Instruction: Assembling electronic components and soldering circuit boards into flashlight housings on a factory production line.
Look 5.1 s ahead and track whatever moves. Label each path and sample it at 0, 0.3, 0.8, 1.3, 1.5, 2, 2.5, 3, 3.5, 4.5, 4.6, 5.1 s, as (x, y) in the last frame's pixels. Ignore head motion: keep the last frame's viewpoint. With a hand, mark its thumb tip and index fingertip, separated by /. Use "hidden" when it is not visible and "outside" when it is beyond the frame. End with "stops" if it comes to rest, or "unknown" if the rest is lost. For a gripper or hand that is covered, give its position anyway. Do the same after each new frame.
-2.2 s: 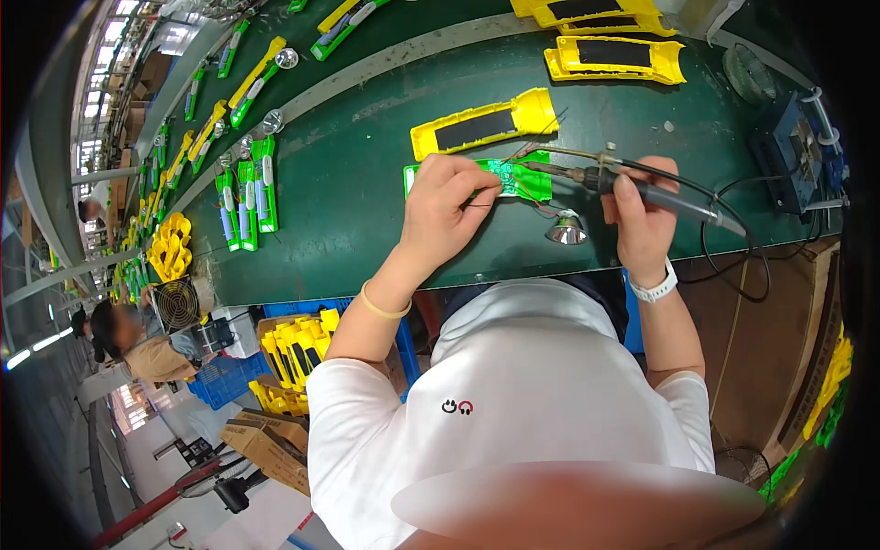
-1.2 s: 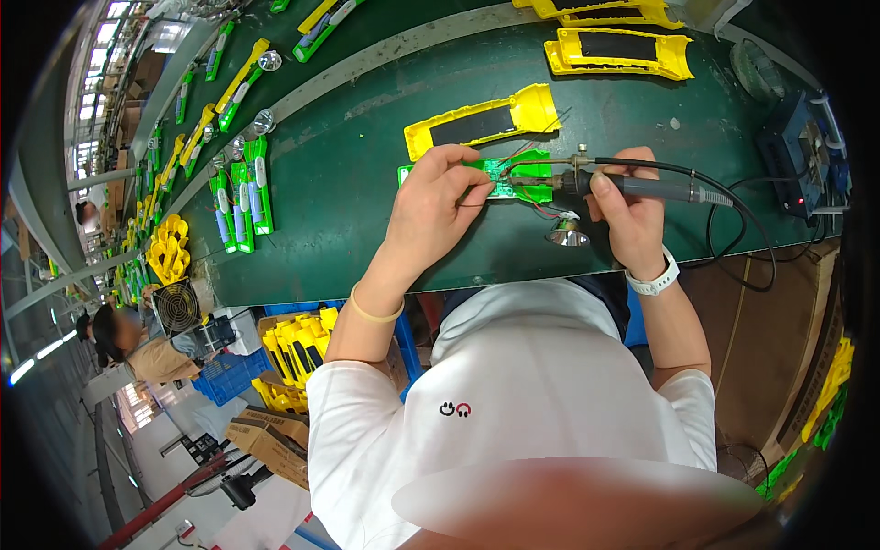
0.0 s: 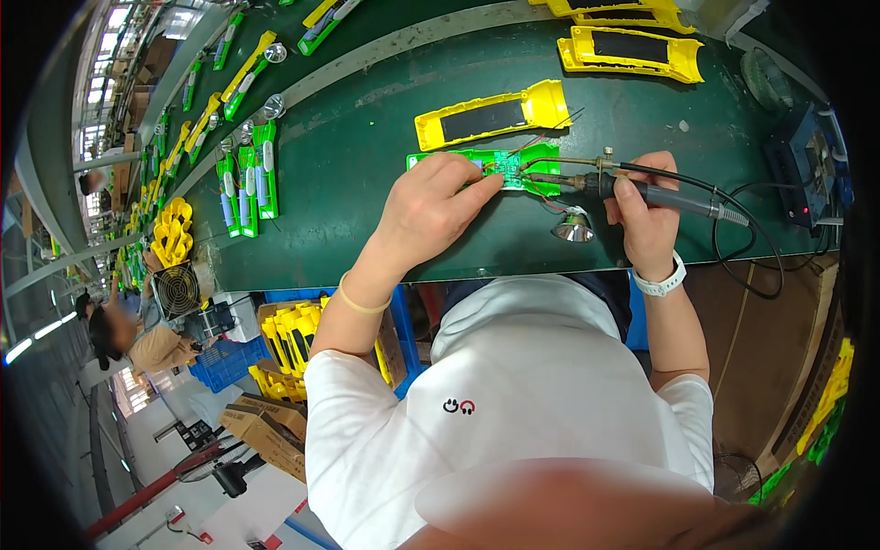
soldering iron: (641, 191) (631, 189) (664, 184) (662, 184) (655, 184) (635, 192) (636, 169) (626, 101) (582, 42) (614, 161) (615, 164) (613, 134)
green flashlight housing with circuit board: (491, 169) (491, 168) (499, 170) (485, 170) (484, 170) (491, 168) (491, 169) (485, 169) (481, 168) (457, 180) stops
yellow cover with solar panel: (491, 117) (491, 117) (491, 117) (491, 117) (491, 117) (491, 117) (491, 117) (473, 111) (476, 112) (477, 139) (478, 140) (484, 147)
left hand: (478, 194)/(496, 183) (476, 195)/(493, 184) (489, 189)/(498, 169) (394, 211)/(411, 188) (455, 204)/(473, 189) (476, 197)/(498, 183) (476, 198)/(488, 184) (541, 158)/(529, 146) (526, 153)/(526, 148) (486, 148)/(486, 144) (486, 149)/(486, 145) (498, 159)/(496, 154)
right hand: (617, 184)/(635, 171) (604, 185)/(623, 173) (660, 174)/(665, 168) (665, 176)/(664, 169) (655, 174)/(655, 168) (619, 185)/(636, 175) (630, 160)/(633, 155) (636, 93)/(609, 78) (567, 34)/(563, 38) (580, 160)/(601, 151) (584, 161)/(605, 152) (589, 128)/(600, 113)

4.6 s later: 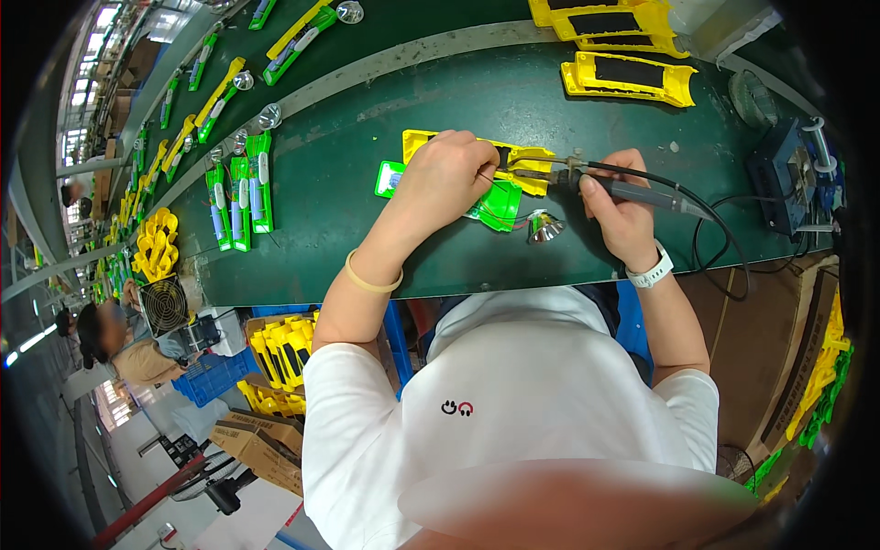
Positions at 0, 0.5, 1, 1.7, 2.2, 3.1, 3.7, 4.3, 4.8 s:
soldering iron: (612, 186) (613, 159) (625, 176) (557, 177) (614, 178) (774, 129) (726, 163) (612, 151) (607, 148)
green flashlight housing with circuit board: (459, 198) (465, 200) (472, 209) (472, 209) (472, 209) (472, 209) (477, 225) outside (378, 17)
yellow cover with solar panel: (481, 159) (489, 168) (507, 172) (479, 166) (500, 168) (505, 173) (502, 200) outside outside
yellow cover with solar panel: (633, 74) (633, 74) (633, 74) (633, 74) (633, 74) (633, 74) (630, 98) (500, 135) (496, 143)
left hand: (490, 168)/(490, 165) (501, 178)/(499, 174) (475, 188)/(468, 177) (440, 164)/(444, 162) (445, 160)/(447, 161) (436, 163)/(444, 156) (442, 207)/(449, 171) outside outside
right hand: (584, 183)/(603, 174) (591, 153)/(600, 138) (602, 176)/(616, 161) (529, 179)/(548, 167) (600, 171)/(612, 161) (757, 100)/(752, 87) (732, 157)/(726, 141) (609, 151)/(600, 130) (604, 155)/(589, 132)

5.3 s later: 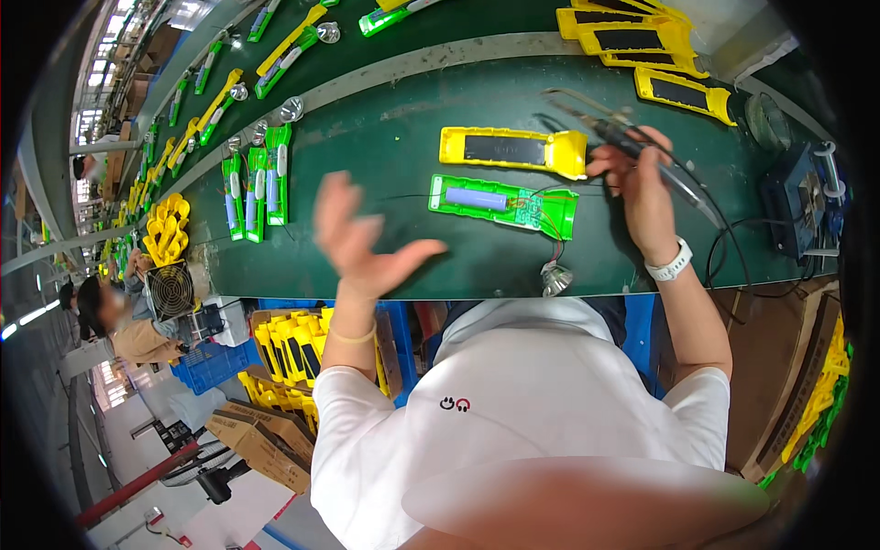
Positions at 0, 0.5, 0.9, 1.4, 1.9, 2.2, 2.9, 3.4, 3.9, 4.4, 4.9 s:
soldering iron: (646, 155) (653, 230) (639, 246) (632, 244) (648, 242) (645, 242) (637, 245) (690, 237) (690, 180) (654, 176) (650, 197)
green flashlight housing with circuit board: (502, 205) (510, 211) (513, 205) (515, 204) (513, 202) (512, 203) (517, 201) (518, 200) (514, 198) (483, 199) (489, 198)
left hand: (431, 239)/(355, 201) (515, 216)/(521, 205) (510, 211)/(511, 205) (511, 212)/(510, 204) (475, 217)/(474, 195) (492, 228)/(503, 214) (497, 227)/(512, 213) (505, 225)/(513, 208) (552, 190)/(551, 170) (522, 179)/(523, 173) (530, 178)/(535, 172)
right hand: (654, 148)/(633, 131) (652, 224)/(656, 210) (619, 237)/(638, 229) (609, 239)/(626, 229) (633, 234)/(646, 224) (630, 237)/(644, 227) (615, 240)/(628, 232) (695, 231)/(693, 222) (689, 168)/(688, 156) (642, 170)/(649, 163) (630, 193)/(645, 187)

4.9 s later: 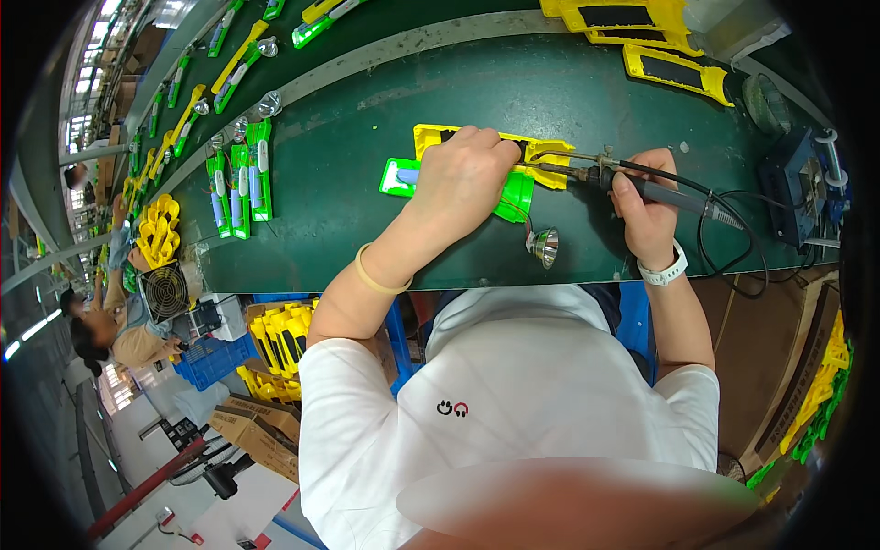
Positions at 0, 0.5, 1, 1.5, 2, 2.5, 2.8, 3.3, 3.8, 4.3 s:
soldering iron: (634, 184) (632, 185) (629, 139) (643, 155) (606, 163) (565, 166) (590, 163) (687, 78) (713, 129) (690, 135)
yellow cover with solar panel: (495, 151) (502, 150) (497, 156) (515, 165) (501, 159) (481, 154) (492, 153) (517, 165) (510, 202) outside
green flashlight housing with circuit board: (461, 188) (464, 185) (464, 182) (474, 194) (475, 195) (475, 195) (475, 195) (475, 195) (476, 215) outside
yellow cover with solar panel: (677, 73) (677, 73) (677, 73) (677, 73) (677, 73) (677, 73) (677, 73) (622, 83) (608, 89) (600, 105)
left hand: (503, 166)/(508, 160) (512, 160)/(510, 155) (514, 156)/(509, 154) (524, 170)/(520, 165) (444, 150)/(448, 143) (454, 151)/(452, 147) (453, 148)/(452, 144) (448, 153)/(448, 147) (449, 210)/(461, 167) outside
right hand: (612, 181)/(629, 174) (608, 180)/(626, 172) (617, 131)/(623, 119) (628, 143)/(631, 133) (578, 159)/(599, 144) (541, 166)/(561, 154) (562, 160)/(581, 147) (690, 70)/(686, 55) (715, 122)/(704, 103) (692, 138)/(687, 118)

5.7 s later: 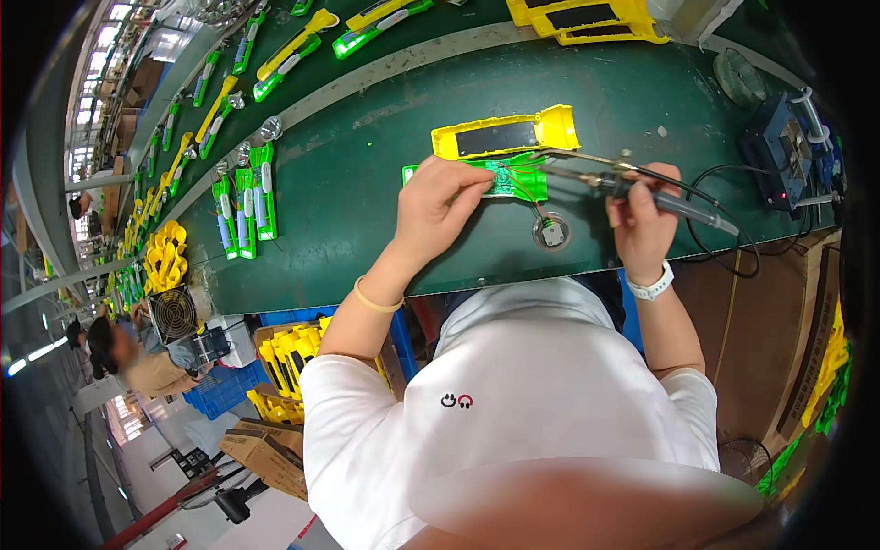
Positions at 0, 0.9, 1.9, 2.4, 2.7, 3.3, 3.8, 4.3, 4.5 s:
soldering iron: (641, 194) (614, 189) (634, 190) (624, 185) (653, 185) (690, 148) (644, 123) (649, 166) (643, 165)
green flashlight housing with circuit board: (484, 179) (487, 175) (492, 171) (496, 171) (499, 170) (504, 173) (495, 180) stops
left hand: (483, 190)/(485, 180) (484, 183)/(479, 177) (484, 188)/(498, 179) (482, 192)/(503, 182) (488, 191)/(509, 180) (520, 187)/(525, 175) (533, 157)/(538, 145) (527, 159)/(532, 155) (527, 159)/(531, 155)
right hand: (633, 184)/(640, 172) (589, 188)/(606, 172) (613, 188)/(628, 173) (600, 187)/(614, 174) (641, 179)/(649, 167) (687, 135)/(686, 129) (636, 110)/(634, 108) (632, 166)/(644, 153) (622, 167)/(633, 155)

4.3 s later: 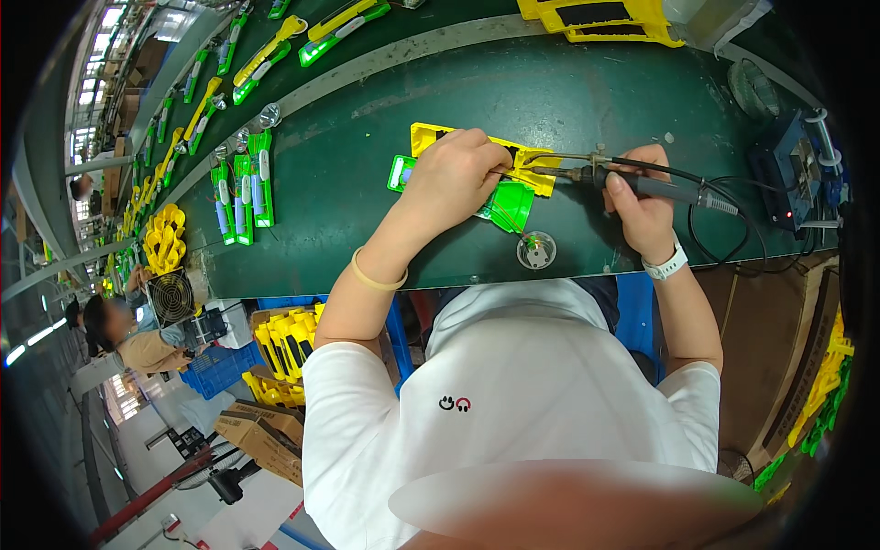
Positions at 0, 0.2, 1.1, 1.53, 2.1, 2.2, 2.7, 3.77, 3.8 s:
soldering iron: (627, 181) (620, 180) (623, 144) (612, 145) (628, 169) (621, 167) (636, 145) (599, 150) (589, 150)
left hand: (498, 168)/(503, 165) (498, 169)/(503, 164) (506, 164)/(508, 157) (506, 162)/(508, 157) (503, 163)/(504, 158) (503, 163)/(504, 158) (503, 163)/(503, 158) (438, 168)/(436, 162) (435, 160)/(435, 154)
right hand: (607, 181)/(623, 167) (597, 181)/(612, 169) (601, 135)/(611, 122) (597, 140)/(607, 125) (607, 164)/(623, 155) (600, 165)/(617, 153) (616, 137)/(627, 122) (571, 148)/(591, 136) (559, 148)/(579, 135)

